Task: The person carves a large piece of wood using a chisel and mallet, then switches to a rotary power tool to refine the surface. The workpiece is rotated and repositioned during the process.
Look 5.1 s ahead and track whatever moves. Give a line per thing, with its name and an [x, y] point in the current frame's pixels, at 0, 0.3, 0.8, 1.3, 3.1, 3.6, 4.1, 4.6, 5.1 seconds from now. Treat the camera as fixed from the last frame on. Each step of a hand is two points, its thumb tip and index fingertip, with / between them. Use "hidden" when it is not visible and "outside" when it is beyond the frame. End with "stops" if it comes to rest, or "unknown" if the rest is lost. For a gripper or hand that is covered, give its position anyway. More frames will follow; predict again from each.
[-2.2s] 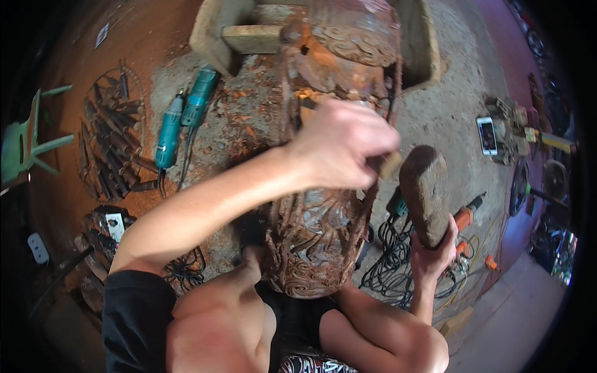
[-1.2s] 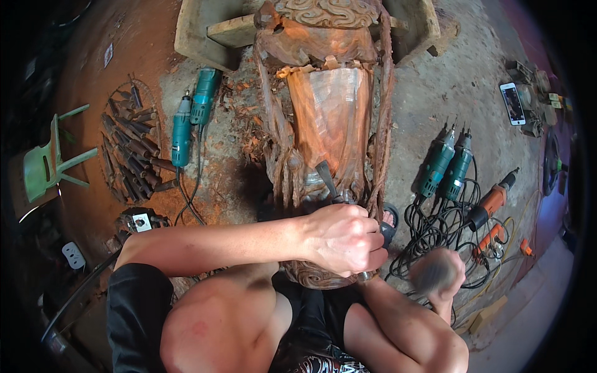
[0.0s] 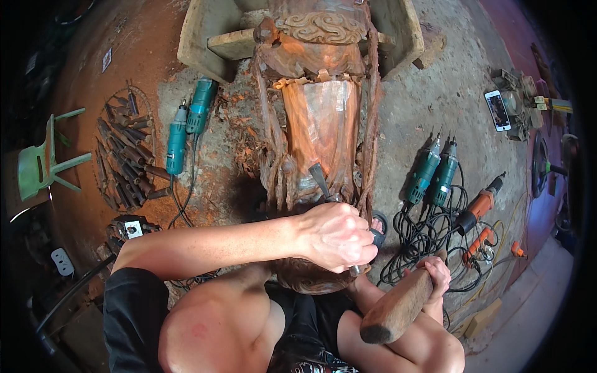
metal chisel: [333, 207] [328, 213] [324, 207] [326, 198] [331, 202] [327, 193] [319, 171] [338, 186] [335, 178]
wooden club mallet: [407, 300] [392, 277] [388, 264] [392, 267] [394, 276] [389, 269] [393, 252] [397, 285] [386, 285]
left hand: [353, 256]/[350, 249] [343, 256]/[358, 248] [352, 244]/[332, 240] [336, 248]/[342, 238] [340, 256]/[343, 245] [334, 247]/[342, 236] [333, 226]/[341, 216] [336, 242]/[342, 229] [330, 235]/[339, 223]
right hand: [405, 267]/[422, 259] [404, 267]/[418, 251] [395, 264]/[413, 247] [400, 257]/[412, 256] [397, 273]/[416, 259] [398, 270]/[417, 255] [404, 264]/[424, 244] [401, 266]/[419, 253] [403, 248]/[411, 240]

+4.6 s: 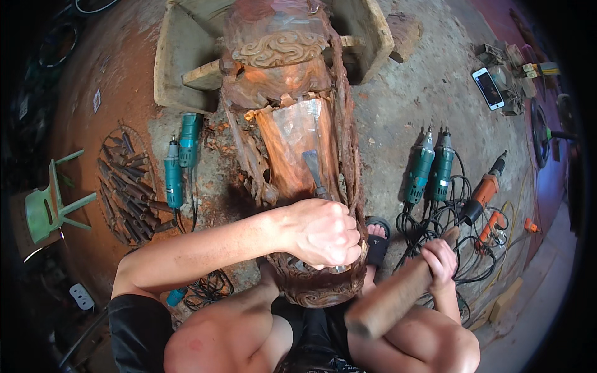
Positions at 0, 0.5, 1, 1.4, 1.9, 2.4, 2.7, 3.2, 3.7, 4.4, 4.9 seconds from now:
metal chisel: [326, 203] [321, 197] [315, 196] [305, 192] [306, 188] [308, 168] [320, 193] [326, 184] [311, 177] [304, 173] [308, 171]
wooden club mallet: [403, 290] [392, 291] [384, 289] [385, 275] [383, 266] [384, 272] [397, 271] [392, 290] [385, 275] [383, 248] [378, 248]
left hand: [331, 259]/[334, 246] [324, 252]/[330, 240] [317, 251]/[325, 240] [312, 243]/[319, 235] [305, 237]/[317, 228] [302, 221]/[317, 211] [325, 248]/[334, 236] [323, 247]/[336, 233] [310, 232]/[322, 223] [305, 222]/[315, 219] [313, 216]/[318, 217]
right hand: [405, 270]/[421, 256] [406, 252]/[412, 243] [405, 269]/[407, 258] [409, 263]/[408, 252] [407, 254]/[408, 240] [406, 256]/[412, 236] [399, 267]/[421, 242] [404, 258]/[415, 244] [400, 262]/[407, 243] [388, 257]/[409, 233] [386, 264]/[402, 238]

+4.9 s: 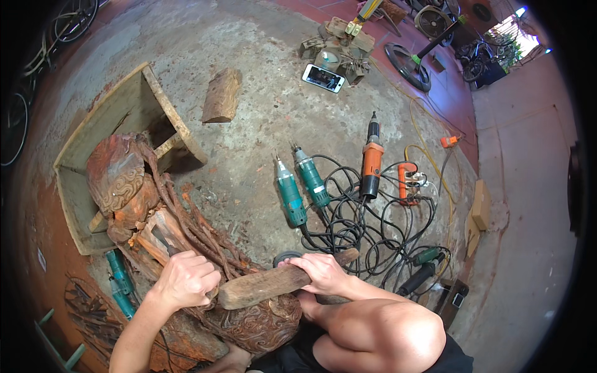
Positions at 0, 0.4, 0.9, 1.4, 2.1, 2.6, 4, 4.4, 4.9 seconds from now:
metal chisel: [183, 261] [206, 268] [197, 272] [184, 269] [77, 283] hidden hidden hidden hidden
wooden club mallet: [282, 281] [303, 275] [296, 295] [283, 287] [292, 259] [294, 259] [295, 253] [296, 247] [297, 246]
large carved wood piece: [177, 252] [177, 252] [177, 252] [177, 252] [177, 252] [177, 252] [193, 269] [193, 273] [174, 334]
left hand: [209, 288]/[207, 288] [239, 305]/[235, 297] [233, 302]/[229, 293] [209, 293]/[207, 287] [78, 261]/[82, 279] [110, 330]/[100, 315] [205, 327]/[194, 301] [217, 333]/[211, 303] outside/[222, 372]
right hand: [303, 287]/[293, 263] [307, 284]/[308, 258] [316, 281]/[303, 264] [304, 289]/[292, 264] [293, 279]/[301, 258] [296, 278]/[305, 256] [296, 269]/[299, 256] [297, 265]/[301, 255] [298, 263]/[302, 252]

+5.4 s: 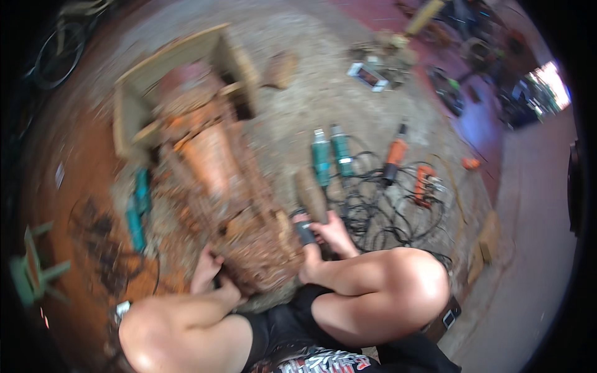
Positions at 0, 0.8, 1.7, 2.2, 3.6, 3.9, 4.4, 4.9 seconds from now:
wooden club mallet: [314, 205] [360, 217] [355, 219] [312, 223] [296, 163] [291, 125] [286, 121] [286, 121]
large carved wood piece: [221, 182] [253, 186] [260, 193] [231, 195] [218, 183] [216, 184] [214, 184] [265, 161]
left hand: [218, 313]/[204, 300] [242, 310]/[239, 299] [270, 330]/[269, 316] [227, 292]/[196, 262] [226, 266]/[217, 246] [225, 261]/[218, 245] [225, 262]/[220, 248] [250, 294]/[254, 262]
right hand: [339, 254]/[342, 248] [336, 264]/[336, 247] [334, 272]/[333, 256] [315, 278]/[321, 252] [289, 181]/[304, 161] [285, 139]/[297, 127] [304, 214]/[304, 208] [303, 227]/[304, 224]

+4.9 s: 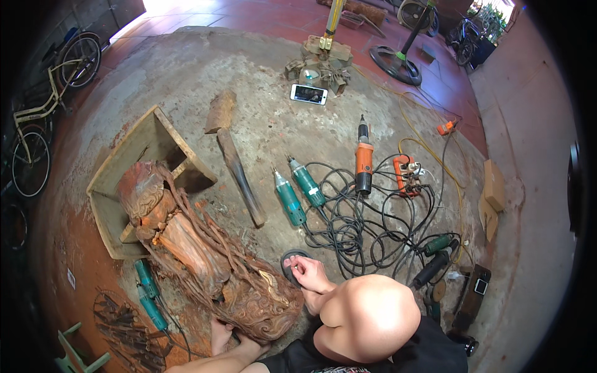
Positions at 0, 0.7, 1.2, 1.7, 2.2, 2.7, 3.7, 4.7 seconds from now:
large carved wood piece: [202, 258] [201, 259] [200, 263] [196, 260] [189, 265] [190, 259] [192, 258] [202, 257]
teal rotary grinder: [307, 184] [303, 180] [291, 163] stops
large black rotary grinder: [433, 268] [433, 268] [433, 268] [433, 268] [433, 268] [436, 265] [439, 265] [428, 284]
left hand: [235, 360]/[229, 336] [236, 316]/[235, 307] [232, 312]/[227, 307] [230, 314]/[222, 308] [220, 316]/[208, 309] [218, 311]/[206, 300] [204, 312]/[204, 300] [88, 301]/[81, 280]
right hand: [294, 267]/[294, 265] [302, 188]/[314, 176] [295, 172]/[303, 161] [286, 221]/[299, 200] [293, 213]/[298, 201] [416, 278]/[424, 277] [418, 273]/[421, 269] [396, 312]/[393, 276]

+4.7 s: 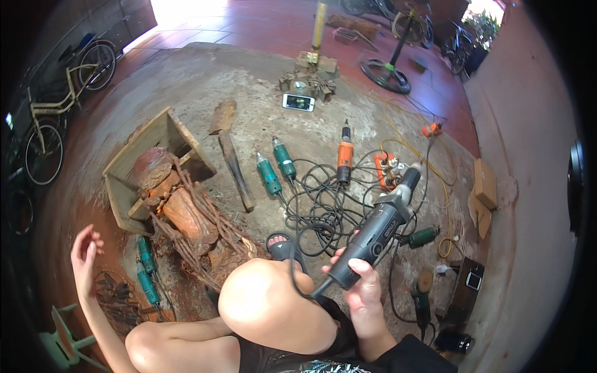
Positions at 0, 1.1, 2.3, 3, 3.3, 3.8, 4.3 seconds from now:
large black rotary grinder: [378, 231] [220, 192] [315, 240] [323, 233] [301, 238] [288, 232] [289, 232]
left hand: [94, 242]/[92, 227] [195, 202]/[190, 214] [272, 233]/[264, 233] [283, 234]/[277, 237] [263, 242]/[260, 245] [259, 243]/[254, 238] [260, 238]/[251, 241]
right hand: [353, 262]/[353, 235] [310, 206]/[263, 169] [405, 263]/[423, 226] [446, 239]/[401, 194] [381, 225]/[383, 202] [356, 222]/[362, 198] [365, 221]/[362, 198]

